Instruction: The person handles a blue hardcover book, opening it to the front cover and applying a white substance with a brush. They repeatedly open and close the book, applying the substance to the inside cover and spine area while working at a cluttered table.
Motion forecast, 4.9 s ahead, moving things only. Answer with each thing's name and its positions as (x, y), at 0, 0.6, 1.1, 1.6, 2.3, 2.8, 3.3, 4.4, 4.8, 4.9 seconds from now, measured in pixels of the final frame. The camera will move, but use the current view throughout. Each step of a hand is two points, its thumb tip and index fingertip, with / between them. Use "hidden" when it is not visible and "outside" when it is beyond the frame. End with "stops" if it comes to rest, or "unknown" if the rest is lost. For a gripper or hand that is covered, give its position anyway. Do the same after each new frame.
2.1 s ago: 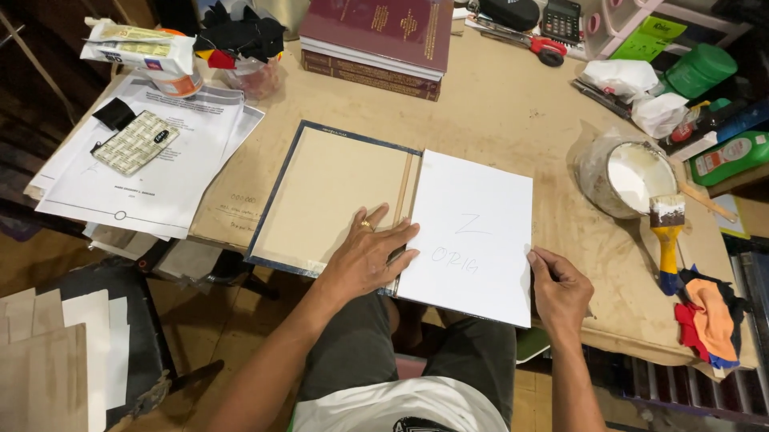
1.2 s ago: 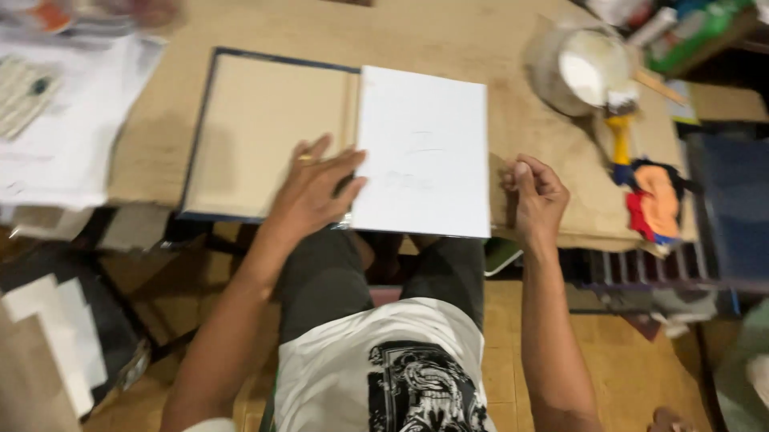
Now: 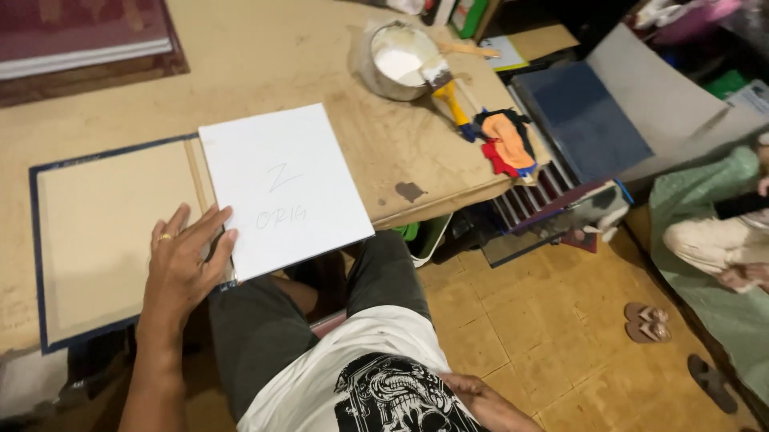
paintbrush with yellow and blue handle: (449, 98) (449, 98) (449, 98) (449, 98) (449, 98) (449, 98) (449, 98) (417, 36) (429, 28) (412, 42)
left hand: (233, 242)/(230, 214) (230, 243)/(226, 215) (232, 242)/(231, 216) (235, 242)/(231, 217) (237, 239)/(233, 218) (233, 242)/(229, 214) (223, 236)/(196, 195) (175, 157)/(177, 157) (184, 196)/(180, 177) (196, 226)/(191, 195)
right hand: (452, 388)/(433, 379) (448, 409)/(431, 414) (456, 417)/(439, 420) (462, 428)/(434, 420) (497, 187)/(497, 190) (507, 137)/(506, 131) (468, 105)/(445, 106) (416, 33)/(419, 33) (426, 25)/(433, 28) (413, 37)/(420, 37)

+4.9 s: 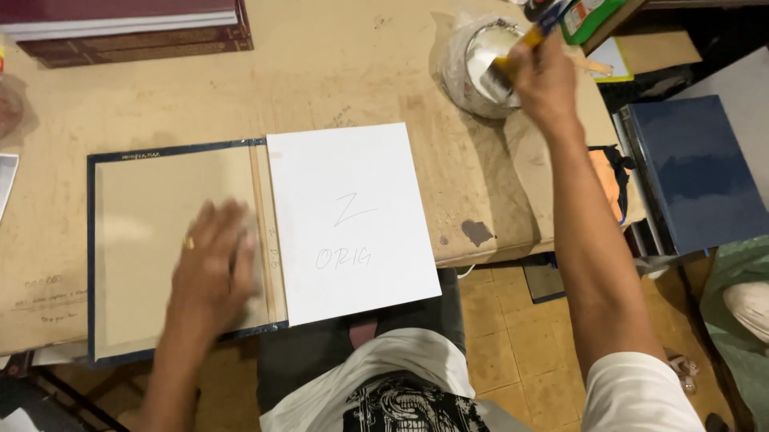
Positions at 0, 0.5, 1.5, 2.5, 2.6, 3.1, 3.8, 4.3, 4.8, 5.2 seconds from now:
paintbrush with yellow and blue handle: (523, 50) (576, 54) (503, 107) (332, 144) (338, 209) (277, 104) (291, 194) (290, 168) (317, 197) (407, 117)
left hand: (247, 245)/(245, 206) (301, 347)/(288, 314) (335, 344)/(338, 324) (330, 317)/(329, 309) (324, 317)/(329, 308) (315, 312)/(324, 311) (327, 321)/(324, 311) (310, 320)/(322, 310) (321, 314)/(326, 306) (325, 311)/(327, 308)
right hand: (525, 44)/(534, 43) (585, 45)/(582, 51) (526, 100)/(507, 94) (340, 165)/(335, 155) (342, 224)/(332, 216) (283, 127)/(283, 113) (307, 214)/(288, 204) (295, 189)/(285, 183) (325, 212)/(315, 202) (399, 142)/(394, 135)

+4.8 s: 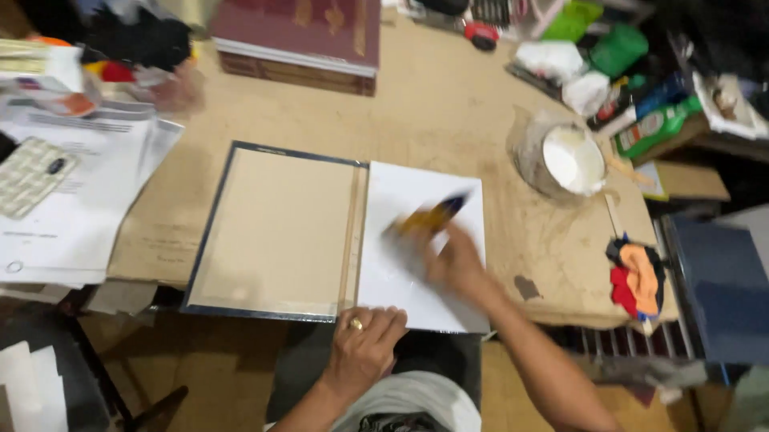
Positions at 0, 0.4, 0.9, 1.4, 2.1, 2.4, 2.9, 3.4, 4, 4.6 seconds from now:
paintbrush with yellow and blue handle: (423, 220) (506, 176) (547, 197) (565, 237) (566, 237) (530, 248) (510, 227) (474, 243) (488, 260) (607, 217)
left hand: (396, 321)/(401, 315) (401, 319)/(402, 317) (407, 340)/(405, 320) (419, 326)/(399, 327) (412, 326)/(398, 329) (408, 326)/(405, 320) (419, 327)/(404, 326) (406, 322)/(408, 321) (400, 326)/(396, 341) (375, 371)/(377, 361)
right hand: (423, 233)/(412, 224) (489, 194)/(485, 188) (528, 193)/(533, 192) (558, 228)/(556, 234) (563, 228)/(558, 229) (496, 250)/(511, 238) (488, 237)/(491, 229) (465, 251)/(454, 246) (469, 265)/(479, 254) (609, 223)/(606, 214)

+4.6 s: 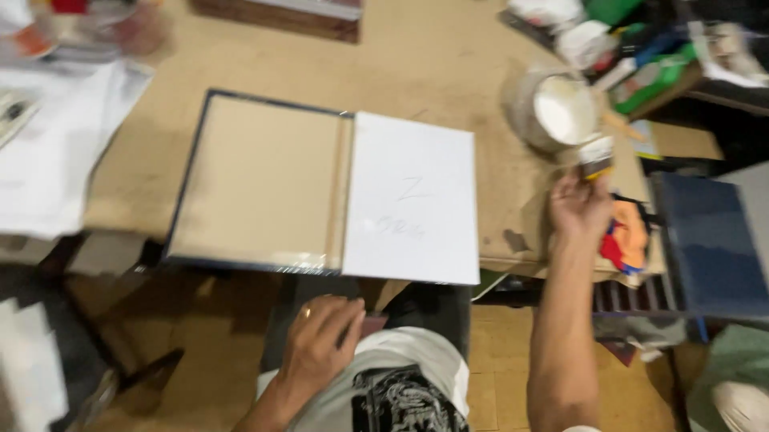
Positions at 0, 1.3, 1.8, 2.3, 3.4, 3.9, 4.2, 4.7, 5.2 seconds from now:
blue hardcover book: (329, 190) (416, 180) (423, 192) (428, 190) (427, 192) (421, 190) (417, 190) (422, 191) (405, 182)
left hand: (358, 314)/(360, 303) (395, 267)/(403, 260) (416, 278)/(420, 280) (443, 298)/(455, 295) (493, 324)/(487, 346) (343, 297)/(331, 275) (365, 292)/(349, 263) (368, 287)/(362, 265) (349, 266)/(345, 249)
right hand: (596, 176)/(594, 168) (514, 208)/(514, 195) (521, 226)/(496, 229) (505, 227)/(505, 252) (503, 229)/(489, 236) (503, 228)/(519, 257) (503, 230)/(527, 255) (503, 230)/(505, 262) (519, 225)/(492, 236)

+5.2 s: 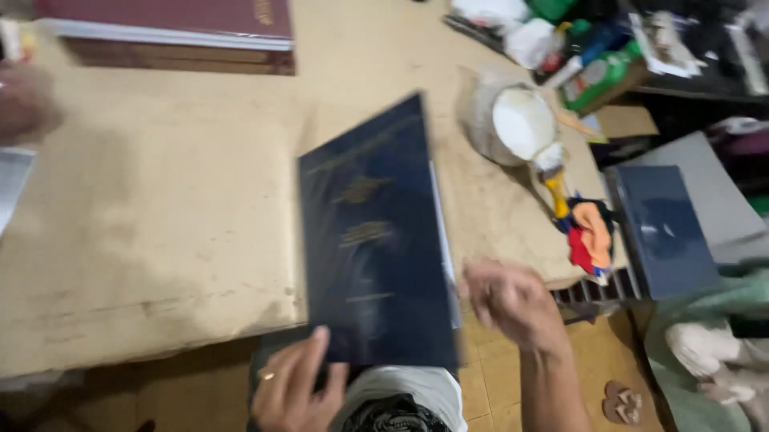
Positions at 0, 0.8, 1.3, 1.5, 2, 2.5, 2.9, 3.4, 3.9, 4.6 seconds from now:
blue hardcover book: (377, 246) (300, 262) stops
paintbrush with yellow and blue handle: (555, 190) (484, 223) (340, 137) (362, 267) (388, 263) (390, 241) (367, 276) (398, 279) (402, 221) (352, 338)
left hand: (330, 351)/(322, 334) (351, 376)/(356, 369) (350, 356)/(357, 351) (351, 356)/(356, 353) (349, 356)/(356, 350) (343, 359)/(347, 331) (312, 202)/(336, 198) (308, 199)/(323, 211) (323, 197)/(333, 207) (320, 199)/(338, 196)
right hand: (501, 269)/(475, 280) (476, 250)/(477, 222) (342, 157)/(341, 148) (376, 269)/(371, 262) (394, 271)/(374, 256) (378, 258)/(372, 246) (358, 289)/(354, 277) (378, 302)/(364, 294) (392, 249)/(393, 244) (347, 337)/(339, 338)

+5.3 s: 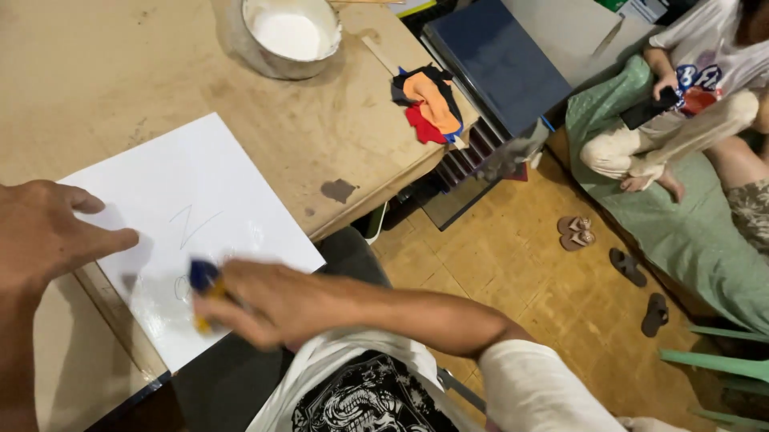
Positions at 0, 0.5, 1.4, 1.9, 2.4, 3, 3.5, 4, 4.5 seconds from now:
paintbrush with yellow and blue handle: (207, 294) (229, 281) (192, 245) (195, 211) (245, 224) (363, 158) (273, 128) (176, 187) (96, 249)
left hand: (138, 238)/(99, 215) (135, 242)/(102, 216) (128, 241)/(86, 216) (119, 241)/(86, 223) (111, 246)/(91, 226) (183, 287)/(160, 253) (221, 342)/(197, 319) stops
right hand: (192, 307)/(204, 331) (212, 291)/(232, 314) (186, 260)/(199, 257) (183, 224)/(199, 228) (226, 237)/(231, 248) (338, 181)/(346, 160) (257, 159)/(254, 149) (172, 195)/(163, 191) (92, 250)/(125, 262)

